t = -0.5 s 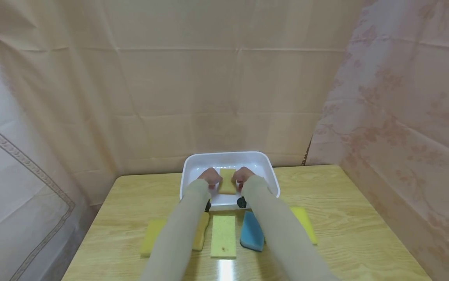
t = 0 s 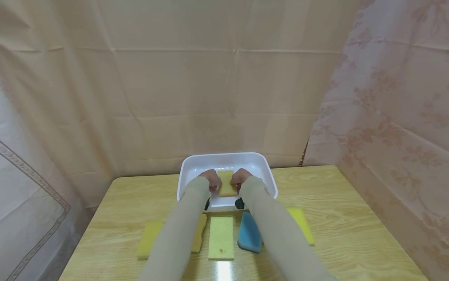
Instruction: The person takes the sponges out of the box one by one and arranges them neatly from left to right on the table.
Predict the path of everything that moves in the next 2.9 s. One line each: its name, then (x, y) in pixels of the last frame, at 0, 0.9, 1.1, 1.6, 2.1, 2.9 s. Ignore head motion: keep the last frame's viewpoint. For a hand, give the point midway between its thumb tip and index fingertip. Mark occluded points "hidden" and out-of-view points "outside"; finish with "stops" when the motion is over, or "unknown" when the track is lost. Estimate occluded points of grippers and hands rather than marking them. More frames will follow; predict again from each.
pale yellow rectangular sponge: (226, 183) (227, 183) (227, 182) (228, 179) (232, 172) (246, 172)
left hand: (218, 186) (217, 185) (218, 185) (219, 182) (224, 173) (238, 173)
right hand: (234, 184) (234, 185) (234, 184) (236, 175) (240, 167) (256, 168)

